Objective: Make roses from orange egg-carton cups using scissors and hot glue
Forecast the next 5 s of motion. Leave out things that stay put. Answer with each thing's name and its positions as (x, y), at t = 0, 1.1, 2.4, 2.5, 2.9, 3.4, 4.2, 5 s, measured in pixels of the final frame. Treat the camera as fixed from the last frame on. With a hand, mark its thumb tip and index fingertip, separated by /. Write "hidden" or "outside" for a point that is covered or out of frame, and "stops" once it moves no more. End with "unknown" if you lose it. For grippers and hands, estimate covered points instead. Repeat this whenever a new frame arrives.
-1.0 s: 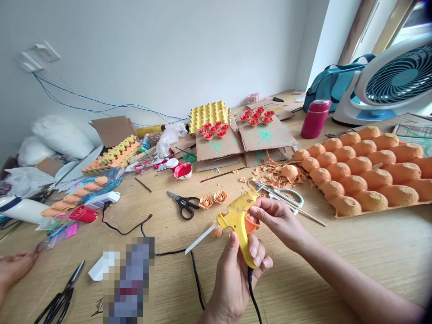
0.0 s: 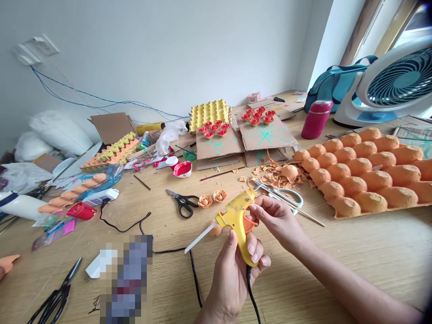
yellow hot glue gun: (237, 216) (234, 216) (236, 216) (238, 216) (233, 216) (238, 216) (250, 217) (238, 216)
left hand: (233, 228)/(247, 245) (232, 227)/(247, 225) (234, 227)/(248, 239) (236, 229)/(250, 243) (231, 226)/(246, 227) (239, 235)/(244, 227) (255, 238)/(254, 227) (240, 235)/(238, 226)
right hand: (249, 204)/(251, 218) (255, 201)/(258, 208) (251, 203)/(252, 214) (251, 203)/(253, 214) (253, 200)/(255, 212) (251, 207)/(248, 215) (257, 199)/(259, 217) (258, 201)/(250, 207)

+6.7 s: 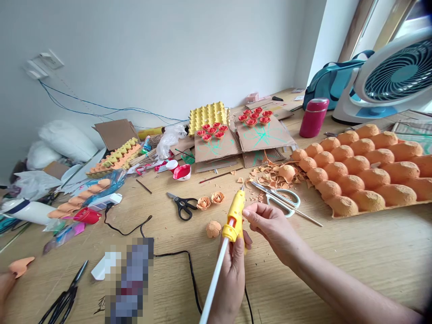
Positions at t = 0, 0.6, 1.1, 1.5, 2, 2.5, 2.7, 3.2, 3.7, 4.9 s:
yellow hot glue gun: (235, 217) (230, 216) (225, 215) (224, 216) (232, 212) (271, 191) (262, 199) (266, 205) (262, 214) hidden
orange egg-carton rose: (213, 229) (213, 229) (213, 229) (213, 229) (213, 229) (213, 229) (211, 231) (209, 218) (203, 221) (208, 224)
left hand: (239, 237)/(244, 232) (231, 231)/(242, 228) (226, 227)/(235, 225) (225, 228)/(234, 225) (244, 233)/(232, 216) (201, 227)/(203, 216) (214, 236)/(216, 219) (207, 218)/(210, 212) (215, 224)/(209, 211) (205, 226)/(213, 216)
right hand: (243, 210)/(246, 221) (260, 201)/(264, 213) (254, 202)/(257, 213) (255, 200)/(255, 212) (232, 235)/(231, 225) (269, 196)/(257, 196) (261, 205)/(249, 212) (264, 212)/(254, 221) (261, 220)/(253, 232) unknown

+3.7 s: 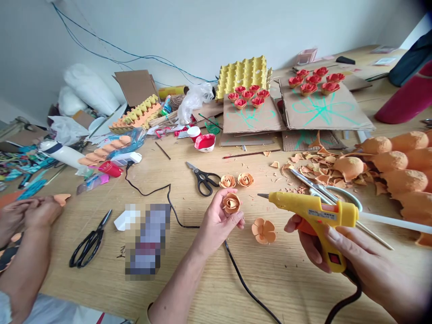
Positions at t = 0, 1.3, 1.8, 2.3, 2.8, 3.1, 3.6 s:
yellow hot glue gun: (319, 218) hidden (316, 240) stops
orange egg-carton rose: (231, 204) (239, 212) (239, 213) (239, 214) (237, 214) stops
left hand: (245, 212)/(237, 194) (237, 214)/(244, 202) (237, 215)/(244, 203) (237, 215)/(244, 204) (232, 212)/(245, 204) (228, 209)/(244, 204) (227, 207)/(243, 205)

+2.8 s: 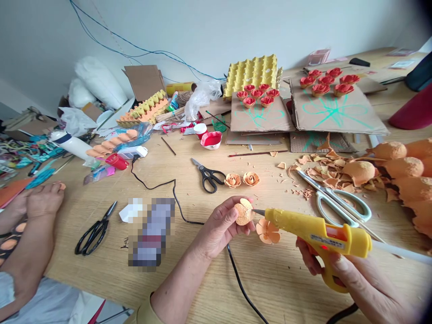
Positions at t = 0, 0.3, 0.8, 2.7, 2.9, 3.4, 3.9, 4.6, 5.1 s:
yellow hot glue gun: (324, 240) (323, 242) (323, 242) (322, 244) (334, 232) (369, 199) (358, 200) (346, 201) (326, 199)
orange egg-carton rose: (243, 212) (242, 211) (241, 211) (242, 212) (241, 213) (187, 191) (202, 195) (223, 205) (233, 212)
left hand: (239, 209)/(251, 203) (234, 205)/(250, 202) (233, 204)/(249, 203) (241, 211)/(245, 205) (239, 211)/(244, 204) (175, 189)/(192, 179) (193, 193)/(207, 184) (219, 203)/(226, 192) (232, 214)/(236, 198)
right hand: (324, 255)/(304, 260) (323, 259)/(304, 258) (321, 260)/(303, 257) (323, 268)/(301, 253) unknown

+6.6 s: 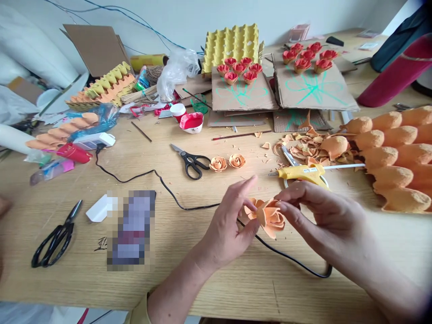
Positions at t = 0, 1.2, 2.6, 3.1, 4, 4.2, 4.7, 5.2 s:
orange egg-carton rose: (272, 217) (259, 211) (258, 210) (258, 211) (257, 212) (259, 209) (258, 209) (262, 212)
orange egg-carton petal cup: (253, 211) (259, 219) (258, 219) (258, 220) (257, 220) (259, 218) (258, 218) (262, 222)
left hand: (261, 219)/(259, 183) (260, 231)/(256, 200) (259, 224)/(257, 200) (260, 224)/(256, 200) (260, 225)/(258, 202) (258, 223)/(259, 198) (259, 223)/(260, 196) (263, 227)/(265, 200)
right hand: (276, 206)/(277, 211) (264, 200)/(264, 206) (267, 203)/(268, 208) (266, 203)/(268, 208) (266, 204)/(268, 211) (268, 198)/(267, 203) stops

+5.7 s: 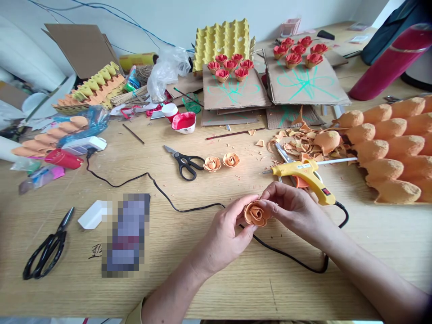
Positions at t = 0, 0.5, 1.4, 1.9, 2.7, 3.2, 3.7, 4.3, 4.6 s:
orange egg-carton rose: (256, 213) (256, 212) (249, 204) (247, 202) (247, 202) (248, 203) (250, 205) stops
orange egg-carton petal cup: (256, 223) (256, 222) (248, 213) (246, 210) (246, 210) (248, 212) (250, 214) stops
left hand: (255, 227)/(260, 197) (257, 225)/(260, 198) (248, 215)/(248, 193) (248, 212)/(240, 187) (230, 199)/(234, 191) (249, 216)/(248, 189) (251, 214)/(252, 193) (260, 218)/(253, 197) (257, 215)/(250, 193)
right hand: (258, 204)/(263, 206) (258, 202)/(261, 205) (287, 182)/(289, 189) (351, 164)/(355, 196) (335, 136)/(332, 141) (283, 191)/(272, 192) (262, 210)/(255, 201) (259, 214)/(256, 209) (259, 214)/(256, 210)

